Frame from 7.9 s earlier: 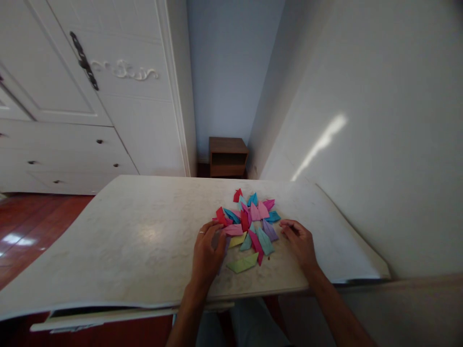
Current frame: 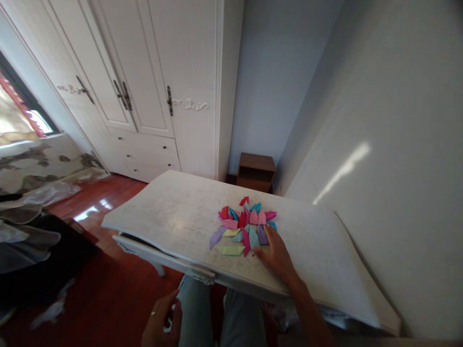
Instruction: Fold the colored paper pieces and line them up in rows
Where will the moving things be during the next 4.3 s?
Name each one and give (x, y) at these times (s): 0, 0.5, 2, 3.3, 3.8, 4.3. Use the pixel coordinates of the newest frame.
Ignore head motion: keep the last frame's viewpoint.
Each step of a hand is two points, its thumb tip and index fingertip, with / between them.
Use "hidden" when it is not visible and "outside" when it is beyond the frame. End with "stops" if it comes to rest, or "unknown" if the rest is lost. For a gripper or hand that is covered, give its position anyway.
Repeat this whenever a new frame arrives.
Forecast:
yellow folded paper: (231, 232) hidden (216, 208) (217, 229) stops
red folded paper: (226, 213) hidden (222, 207) (218, 206) stops
red folded paper: (242, 220) (242, 220) (242, 220) (242, 224) (277, 227) (281, 237)
left hand: (180, 303)/(181, 294) (238, 231)/(236, 212) (213, 200)/(217, 200) (203, 203)/(203, 195) (205, 208)/(210, 204) (212, 211)/(215, 209)
right hand: (255, 247)/(264, 225) (252, 244)/(262, 220) (253, 216)/(256, 208) (231, 224)/(235, 224) (266, 227)/(270, 225) (280, 238)/(282, 226)

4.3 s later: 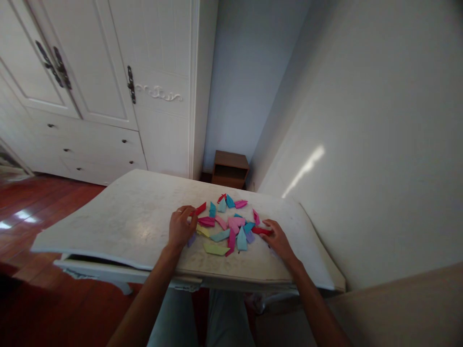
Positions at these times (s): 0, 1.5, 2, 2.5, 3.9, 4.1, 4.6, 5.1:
pale aqua folded paper: (221, 206) (221, 206) (221, 206) (221, 206) hidden hidden (213, 202) (165, 216)
bright blue folded paper: (248, 227) hidden (235, 221) hidden (237, 221) stops
magenta folded paper: (241, 203) (241, 203) (241, 203) (241, 203) (237, 206) (235, 208) (259, 209) (268, 225)
magenta folded paper: (206, 222) hidden (198, 219) (186, 215) (172, 220) stops
left hand: (195, 214)/(198, 212) (212, 232)/(213, 221) (202, 221)/(201, 210) (192, 211)/(193, 206) (227, 214)/(227, 201) (223, 213)/(225, 204) (216, 208)/(215, 195) (172, 220)/(164, 211)
right hand: (261, 232)/(262, 222) (226, 236)/(228, 219) (227, 224)/(228, 212) (220, 223)/(217, 212) (235, 208)/(231, 201) (234, 209)/(229, 203) (266, 207)/(265, 200) (267, 224)/(268, 217)

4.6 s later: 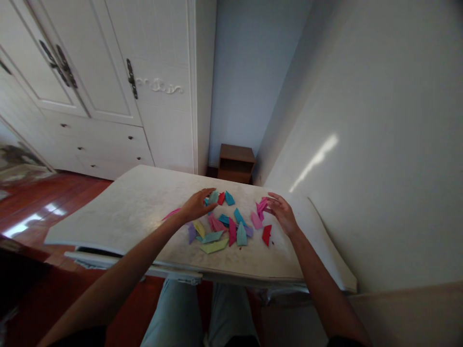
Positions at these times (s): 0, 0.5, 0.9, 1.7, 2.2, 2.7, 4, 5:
light green folded paper: (214, 247) (214, 247) (214, 247) (202, 247) (211, 238) (219, 230) stops
yellow folded paper: (199, 228) (199, 228) (200, 224) (167, 214) (164, 212) hidden (156, 224) (156, 224)
pale teal folded paper: (242, 235) (242, 235) (234, 234) (197, 225) stops
pale blue folded paper: (212, 237) (212, 237) (212, 237) (194, 247) (191, 243) (218, 228) stops
lavender folded paper: (192, 233) (192, 233) (188, 221) hidden hidden hidden (145, 231) (145, 231)
red folded paper: (267, 234) (267, 234) (267, 234) (267, 234) (267, 234) (267, 234) (214, 208) (215, 210)
pale aqua folded paper: (213, 198) (165, 212) hidden hidden (128, 214) stops
bright blue folded paper: (209, 206) (209, 206) (209, 206) (209, 206) (209, 206) (209, 206) (163, 194) (155, 194)
bright blue folded paper: (239, 217) (239, 217) (239, 217) (185, 202) (168, 200) stops
magenta folded paper: (263, 204) (272, 221) hidden hidden (201, 199) stops
magenta folded paper: (172, 214) (172, 214) (167, 212) (156, 207) (141, 216) stops
pink folded paper: (216, 224) (216, 224) (216, 224) (216, 224) (195, 227) (173, 230) stops
left hand: (216, 204)/(216, 190) (172, 216)/(165, 206) (197, 227)/(190, 207) (159, 212)/(147, 199) (181, 237)/(181, 222) (167, 229)/(168, 216) (158, 190)/(160, 187) (164, 189)/(170, 185)
right hand: (270, 203)/(269, 195) (270, 220)/(272, 212) (230, 220)/(235, 207) (191, 206)/(193, 197) (192, 256)/(189, 231) (221, 209)/(218, 201) (211, 212)/(207, 206) (211, 212)/(206, 207)

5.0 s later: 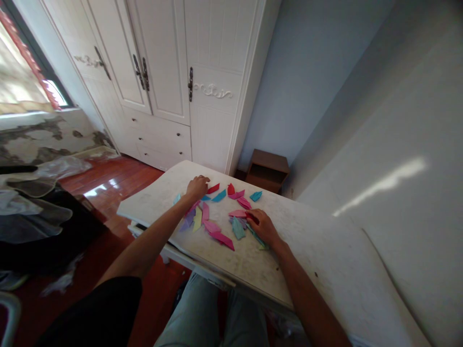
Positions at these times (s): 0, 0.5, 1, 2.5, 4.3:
red folded paper: (252, 217) (249, 218) (247, 214) (216, 204) (216, 204)
left hand: (206, 185)/(211, 182) (205, 199)/(211, 196) (215, 233)/(221, 231) (208, 227)/(215, 223) (207, 226)/(213, 223)
right hand: (248, 218)/(244, 212) (248, 221)/(242, 210) (248, 215)/(245, 205) (229, 204)/(219, 198) unknown

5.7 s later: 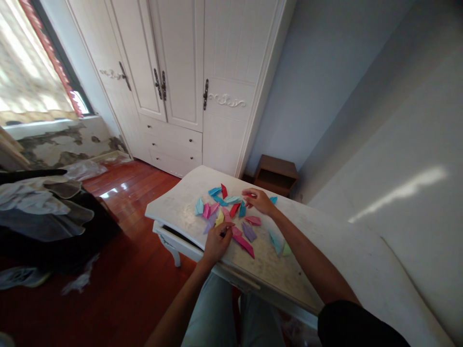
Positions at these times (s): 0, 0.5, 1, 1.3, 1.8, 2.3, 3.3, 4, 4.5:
light green folded paper: (287, 249) (287, 249) (287, 249) (287, 249) (286, 238) (285, 238) (284, 237) hidden hidden
long magenta folded paper: (245, 245) (246, 245) (248, 247) (248, 245) (242, 239) (238, 234) stops
bright blue folded paper: (273, 200) (272, 202) (273, 214) stops
pale aqua folded paper: (199, 207) (199, 207) (199, 207) (199, 207) (199, 207) (199, 206) (198, 209) (204, 212) (207, 215)
magenta folded paper: (206, 210) (206, 210) (206, 210) (206, 210) (206, 210) (206, 210) (211, 209) (283, 233) (261, 242)
left hand: (230, 228)/(235, 226) (239, 233)/(242, 226) (247, 245)/(247, 229) (247, 247)/(246, 228) (241, 235)/(244, 225) (204, 213)/(201, 205) (197, 212)/(198, 207) (205, 214)/(200, 205) (236, 235)/(234, 214)
right hand: (244, 198)/(242, 194) (274, 208)/(270, 200) (275, 217)/(270, 216) (282, 232)/(276, 223) (281, 241)/(276, 227) (283, 239)/(278, 228) (216, 209)/(210, 208) (283, 236)/(280, 229) (286, 242)/(282, 232)

